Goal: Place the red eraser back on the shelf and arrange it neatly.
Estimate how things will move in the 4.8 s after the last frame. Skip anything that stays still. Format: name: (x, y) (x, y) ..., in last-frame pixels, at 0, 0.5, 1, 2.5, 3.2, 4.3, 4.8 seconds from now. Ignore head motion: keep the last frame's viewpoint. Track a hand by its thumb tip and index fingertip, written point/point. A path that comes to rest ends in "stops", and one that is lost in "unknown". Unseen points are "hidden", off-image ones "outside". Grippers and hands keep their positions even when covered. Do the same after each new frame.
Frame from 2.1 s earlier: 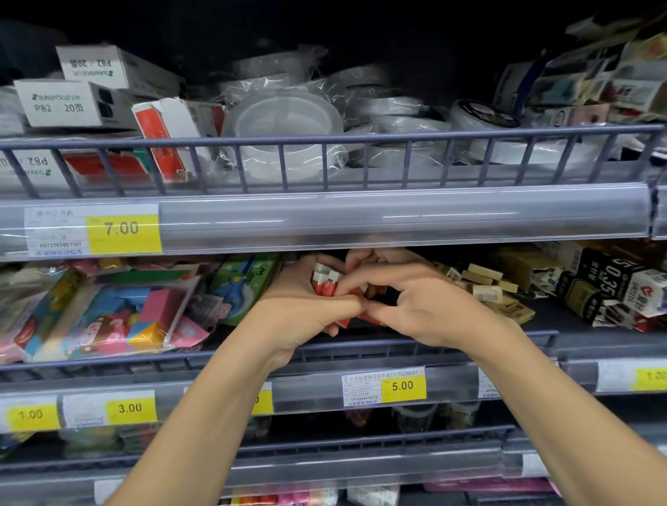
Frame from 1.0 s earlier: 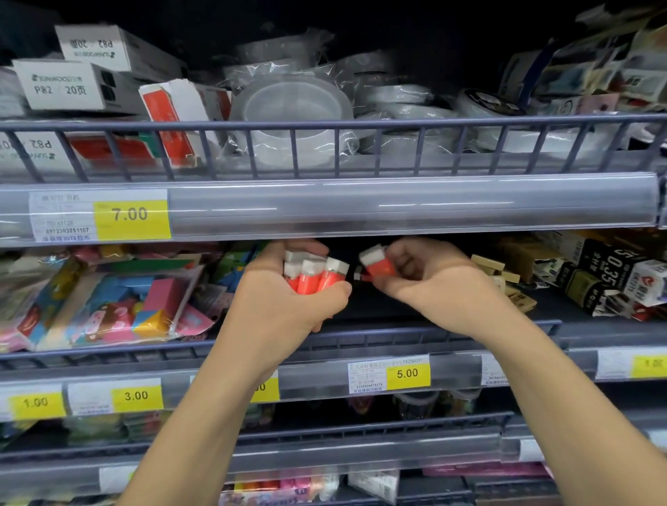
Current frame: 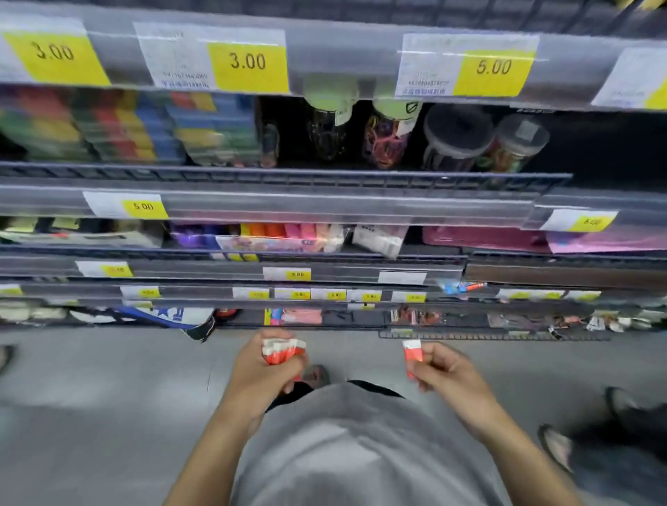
bunch of red erasers: (282, 351) (200, 471) outside outside hidden hidden hidden
red eraser with white tip: (414, 358) (332, 378) (93, 463) outside outside outside hidden
left hand: (304, 365)/(291, 342) (237, 458)/(207, 448) outside outside unknown
right hand: (411, 368)/(408, 363) (330, 391)/(322, 384) (69, 494)/(65, 482) outside unknown

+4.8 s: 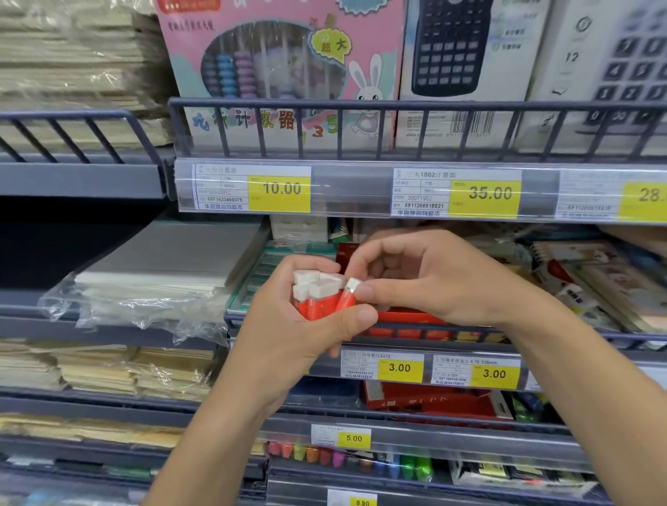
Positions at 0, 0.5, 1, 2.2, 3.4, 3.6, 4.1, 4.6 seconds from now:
bunch of red erasers: (318, 295) (279, 289) (273, 292) (309, 297) (304, 264) (310, 268) (325, 272) (300, 254)
red eraser with white tip: hidden hidden hidden (360, 286) (354, 302) stops
red eraser with white tip: hidden hidden hidden hidden hidden (315, 268) (338, 279) (398, 255)
left hand: (378, 313)/(340, 272) (316, 286)/(297, 269) (311, 290)/(294, 268) (351, 301)/(334, 285) (340, 265)/(317, 292) (348, 268)/(323, 294) (385, 303)/(341, 287) (334, 249)/(308, 276)
right hand: (360, 290)/(354, 284) (369, 275)/(364, 274) (360, 311)/(361, 297) (383, 279)/(382, 273) (360, 308)/(382, 301) (362, 307)/(384, 302) (347, 277)/(349, 269) (393, 237)/(383, 245)

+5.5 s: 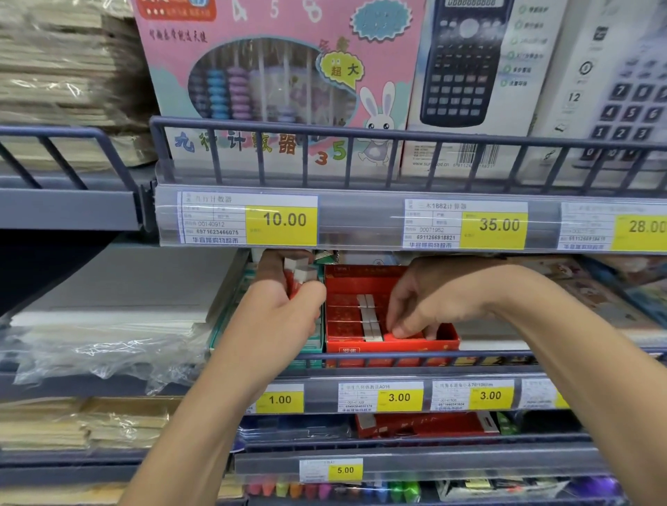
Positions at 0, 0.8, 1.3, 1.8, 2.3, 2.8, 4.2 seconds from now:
bunch of red erasers: (300, 279) (319, 290) (310, 294) (286, 280) (306, 292) (323, 300) hidden
red eraser with white tip: hidden (335, 294) (352, 290) (362, 285) (345, 300) hidden (349, 294)
left hand: (319, 296)/(307, 302) (350, 280)/(357, 315) (351, 283)/(345, 324) (295, 271)/(303, 290) (314, 286)/(325, 276) (328, 287)/(324, 278) (360, 350)/(361, 336)
right hand: (388, 333)/(389, 331) (353, 311)/(342, 273) (359, 303)/(359, 277) (365, 291)/(360, 273) (352, 298)/(349, 292) (333, 307)/(340, 283) (382, 290)/(376, 278)

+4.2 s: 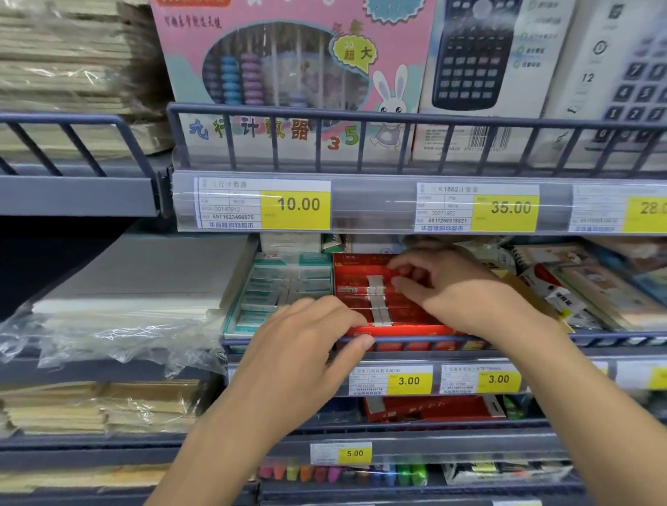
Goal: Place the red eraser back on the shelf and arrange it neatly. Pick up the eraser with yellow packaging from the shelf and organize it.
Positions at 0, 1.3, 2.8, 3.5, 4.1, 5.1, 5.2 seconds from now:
left hand: (371, 334)/(371, 321) outside outside outside outside outside outside
right hand: (391, 277)/(384, 266) outside outside outside outside outside outside

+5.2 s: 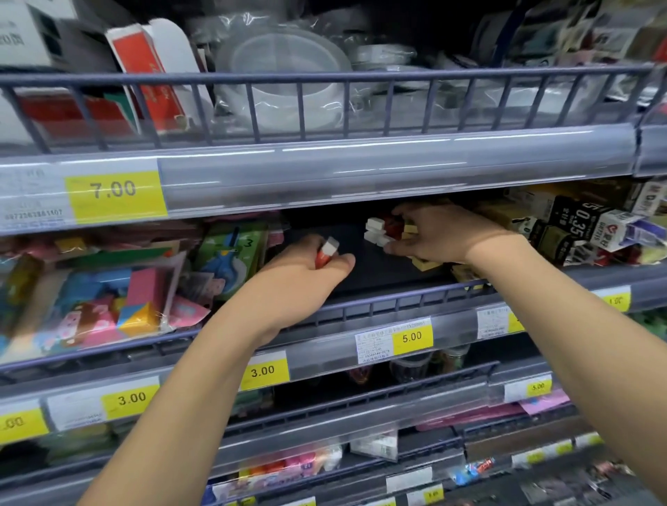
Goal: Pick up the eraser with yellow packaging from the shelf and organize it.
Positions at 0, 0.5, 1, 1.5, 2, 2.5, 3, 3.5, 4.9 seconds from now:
red eraser with white tip: (326, 252) (317, 245) (316, 246) (298, 242) (301, 243) (302, 240) (299, 245) (296, 245) (284, 238)
red eraser with white tip: (386, 241) (380, 232) (337, 248) (317, 247) (320, 249) (318, 250) (312, 249) (309, 249) (295, 246)
red eraser with white tip: hidden hidden hidden (381, 235) (378, 237) (338, 244) (325, 248) (322, 248) (308, 246)
red eraser with white tip: hidden hidden hidden hidden hidden hidden hidden (377, 227) (328, 247)
left hand: (351, 250)/(335, 264) (336, 241)/(334, 261) (349, 248)/(348, 254) (338, 262)/(324, 260) (334, 258)/(325, 261) (330, 235)/(331, 237) (342, 249)/(336, 252) (338, 249)/(330, 249) (339, 272)/(330, 253)
right hand: (382, 248)/(392, 213) (376, 255)/(363, 220) (330, 287)/(324, 225) (375, 243)/(370, 215) (364, 245)/(380, 235) (338, 271)/(331, 220) (346, 266)/(340, 212) (362, 239)/(363, 216) (331, 281)/(323, 218)

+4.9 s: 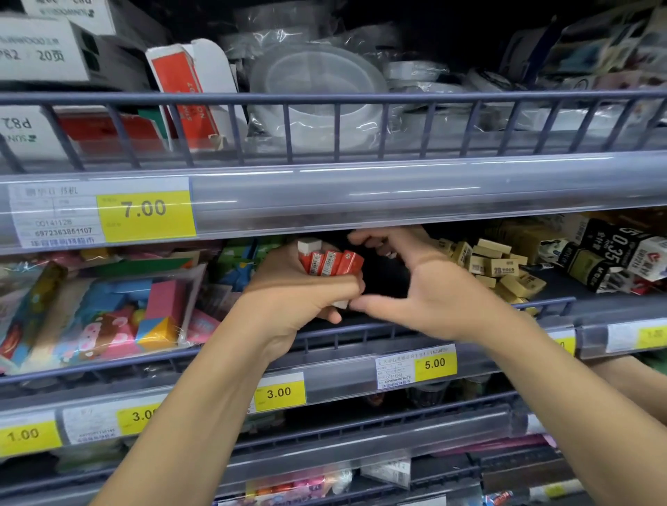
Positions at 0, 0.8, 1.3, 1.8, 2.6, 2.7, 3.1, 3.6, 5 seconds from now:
red eraser with white tip: (306, 256) (304, 255) (313, 259) (311, 258) (311, 259) (309, 258) (278, 261) (243, 426) hidden
red eraser with white tip: (317, 264) (315, 265) (322, 271) (320, 271) (319, 270) (317, 269) (287, 273) (252, 437) hidden
red eraser with white tip: (330, 264) (329, 264) (334, 275) (333, 274) (333, 272) (331, 271) (304, 275) (267, 437) hidden
red eraser with white tip: (350, 266) (347, 265) (355, 277) (351, 276) (351, 275) (349, 274) (326, 276) (295, 437) outside
red eraser with white tip: hidden (387, 238) (355, 254) (343, 256) (342, 256) (340, 255) (316, 253) (289, 408) outside
red eraser with white tip: hidden hidden hidden (396, 250) (386, 258) (379, 255) (367, 252) (392, 451) outside
left hand: (362, 292)/(352, 272) (355, 287)/(347, 256) (371, 303)/(353, 268) (357, 301)/(342, 282) (353, 301)/(336, 288) (353, 300)/(337, 288) (343, 297)/(323, 280) (307, 472)/(308, 419) outside
right hand: (353, 303)/(347, 237) (378, 248)/(381, 235) (362, 280)/(354, 251) (403, 253)/(396, 227) (385, 266)/(366, 246) (378, 263)/(356, 242) (364, 252)/(363, 258) (381, 439)/(366, 441) outside

